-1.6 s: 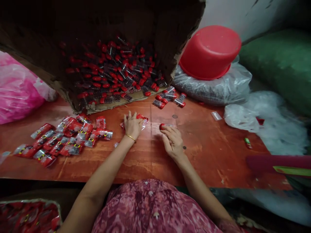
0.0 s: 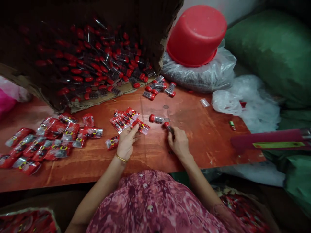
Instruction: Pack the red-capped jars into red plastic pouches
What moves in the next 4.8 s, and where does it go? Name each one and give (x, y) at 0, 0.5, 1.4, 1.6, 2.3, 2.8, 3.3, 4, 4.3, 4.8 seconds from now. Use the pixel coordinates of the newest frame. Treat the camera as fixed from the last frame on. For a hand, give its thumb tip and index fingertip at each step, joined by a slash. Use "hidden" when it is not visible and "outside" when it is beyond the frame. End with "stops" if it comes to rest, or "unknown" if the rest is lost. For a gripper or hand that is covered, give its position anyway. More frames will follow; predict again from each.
red-capped clear jar: (169, 128) (155, 141) (146, 132) (139, 132) (128, 137) (110, 142) (80, 145) stops
red-capped clear jar: (156, 119) (156, 119) (156, 119) (156, 119) (156, 119) (156, 119) (157, 121) (162, 120) stops
red plastic pouch: (142, 126) (142, 130) (138, 122) (134, 122) (122, 133) (109, 142) (80, 145) stops
red plastic pouch: hidden hidden hidden hidden hidden hidden hidden hidden (139, 116) (142, 125)
left hand: (142, 124)/(140, 127) (143, 126)/(143, 128) (144, 127)/(142, 127) (142, 125)/(143, 125) (133, 132)/(136, 135) (119, 137)/(124, 140) (106, 135)/(113, 137) (133, 117)/(135, 116) (139, 122)/(138, 115) (144, 125)/(141, 127)
right hand: (170, 133)/(169, 128) (160, 142)/(156, 141) (147, 137)/(146, 134) (144, 136)/(143, 134) (138, 136)/(141, 136) (131, 138)/(135, 140) (157, 123)/(157, 117) (158, 123)/(158, 119) (143, 119)/(141, 123) (149, 126)/(145, 132)

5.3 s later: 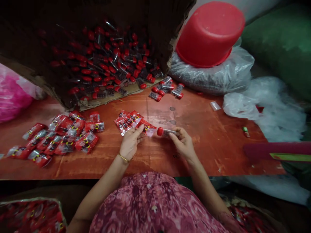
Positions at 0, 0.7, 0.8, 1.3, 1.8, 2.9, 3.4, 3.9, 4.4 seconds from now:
red-capped clear jar: (165, 133) (157, 136) (155, 134) (147, 131) (142, 129) (145, 131) (150, 129) (160, 129) (166, 133)
red plastic pouch: (146, 127) (146, 130) (145, 129) (140, 123) (137, 123) (137, 121) (145, 119) (160, 125) (166, 132)
left hand: (146, 125)/(145, 128) (145, 127)/(144, 127) (146, 127)/(144, 126) (144, 124)/(145, 126) (145, 125)/(150, 127) (148, 127)/(148, 125) (152, 128)/(154, 134) (157, 132)/(160, 128) (158, 135)/(160, 129)
right hand: (170, 133)/(171, 132) (163, 136)/(164, 135) (161, 135)/(162, 136) (154, 133)/(155, 134) (149, 131)/(150, 133) (145, 136)/(144, 134) (151, 133)/(147, 136) (160, 134)/(158, 128) (162, 135)/(160, 134)

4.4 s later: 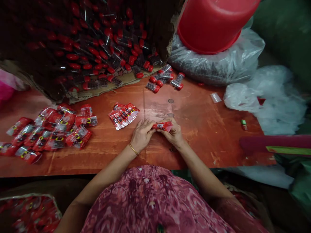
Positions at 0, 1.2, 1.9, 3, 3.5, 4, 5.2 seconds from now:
red-capped clear jar: (163, 127) (163, 128) (159, 126) (166, 119) (168, 120) (170, 123) (163, 130)
red plastic pouch: (163, 126) (163, 126) (158, 121) (154, 135) (150, 129) (144, 128) (144, 124)
left hand: (154, 129)/(157, 122) (157, 130)/(161, 122) (158, 126)/(160, 123) (158, 133)/(153, 139) (150, 130)/(149, 128) (143, 126)/(143, 129) (141, 125)/(141, 130)
right hand: (158, 129)/(157, 128) (156, 131)/(159, 133) (154, 133)/(154, 131) (160, 126)/(156, 123) (157, 128)/(150, 130) (166, 122)/(170, 117) (168, 132)/(171, 133)

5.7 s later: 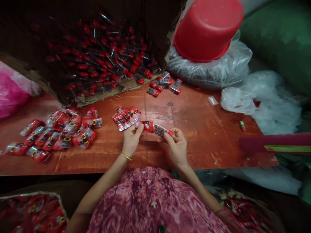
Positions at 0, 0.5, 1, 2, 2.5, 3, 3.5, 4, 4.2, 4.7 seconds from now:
red-capped clear jar: (163, 131) (158, 131) (148, 126) (101, 140) (99, 138) stops
red-capped clear jar: (153, 92) (153, 92) (153, 92) (153, 92) (152, 92) (161, 112) stops
red plastic pouch: (147, 126) (146, 127) (146, 125) (101, 140) (99, 138) stops
red plastic pouch: hidden hidden hidden hidden hidden hidden (138, 112) (144, 108) (145, 110) (143, 116)
left hand: (143, 125)/(143, 131) (149, 126)/(146, 124) (148, 123)/(146, 124) (104, 130)/(103, 136) (102, 121)/(99, 121) (134, 116)/(135, 115) (136, 114)/(136, 109) (135, 117)/(132, 111) (132, 113)/(130, 105) (145, 117)/(143, 121)
right hand: (164, 133)/(169, 133) (159, 132)/(163, 130) (153, 132)/(153, 128) (134, 129)/(131, 131) (151, 94)/(150, 88) (159, 115)/(160, 108) (140, 114)/(140, 118) (146, 109)/(146, 117) (149, 110)/(151, 120) (148, 116)/(146, 126)

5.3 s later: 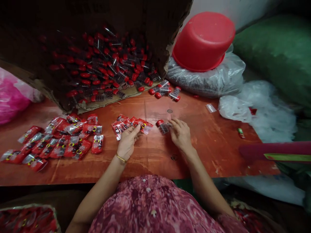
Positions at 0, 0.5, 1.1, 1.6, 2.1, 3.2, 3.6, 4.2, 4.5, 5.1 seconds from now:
red-capped clear jar: (163, 126) (162, 126) (161, 138) (155, 137) (149, 133) (134, 133) (122, 130) (108, 127) stops
red-capped clear jar: (162, 93) (162, 93) (162, 93) (162, 93) (162, 93) (162, 93) (162, 93) (157, 117) (157, 125) (157, 124)
red plastic pouch: (144, 126) (139, 127) (142, 128) (142, 129) (139, 127) (132, 130) (121, 128) (108, 127) stops
left hand: (142, 125)/(142, 127) (137, 126)/(137, 128) (140, 127)/(140, 129) (143, 129)/(143, 128) (146, 128)/(147, 130) (138, 132)/(140, 133) (78, 135)/(84, 132) (140, 124)/(139, 122) (139, 125)/(140, 125) (138, 124)/(136, 116)
right hand: (169, 127)/(166, 122) (161, 129)/(166, 124) (162, 140)/(160, 135) (157, 139)/(156, 135) (149, 135)/(149, 131) (137, 139)/(141, 137) (140, 110)/(143, 109) (153, 120)/(157, 115) (155, 128)/(156, 122) (145, 122)/(143, 129)

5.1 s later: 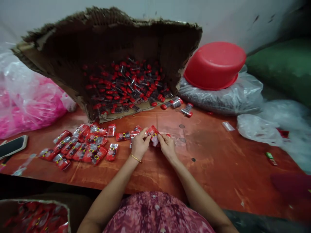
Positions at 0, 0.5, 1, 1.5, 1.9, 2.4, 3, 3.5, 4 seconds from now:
red-capped clear jar: (169, 137) (172, 138) (174, 139) (178, 146) (169, 152) (165, 148) (162, 146) (156, 142) (150, 143)
red plastic pouch: (153, 134) (163, 133) (154, 140) (154, 141) (156, 145) (155, 142) (150, 140) (147, 138) (145, 139)
left hand: (150, 136)/(149, 128) (154, 136)/(156, 137) (157, 137)/(153, 140) (154, 136)/(152, 142) (158, 139)/(157, 146) (162, 144)/(159, 143) (160, 143)/(158, 144) (154, 138)/(156, 144) (153, 140)/(153, 146)
right hand: (158, 135)/(155, 141) (170, 133)/(167, 140) (173, 140)/(174, 137) (177, 151)/(175, 142) (176, 155)/(166, 151) (169, 152)/(162, 143) (160, 149)/(161, 145) (159, 144)/(159, 149) (152, 145)/(151, 149)

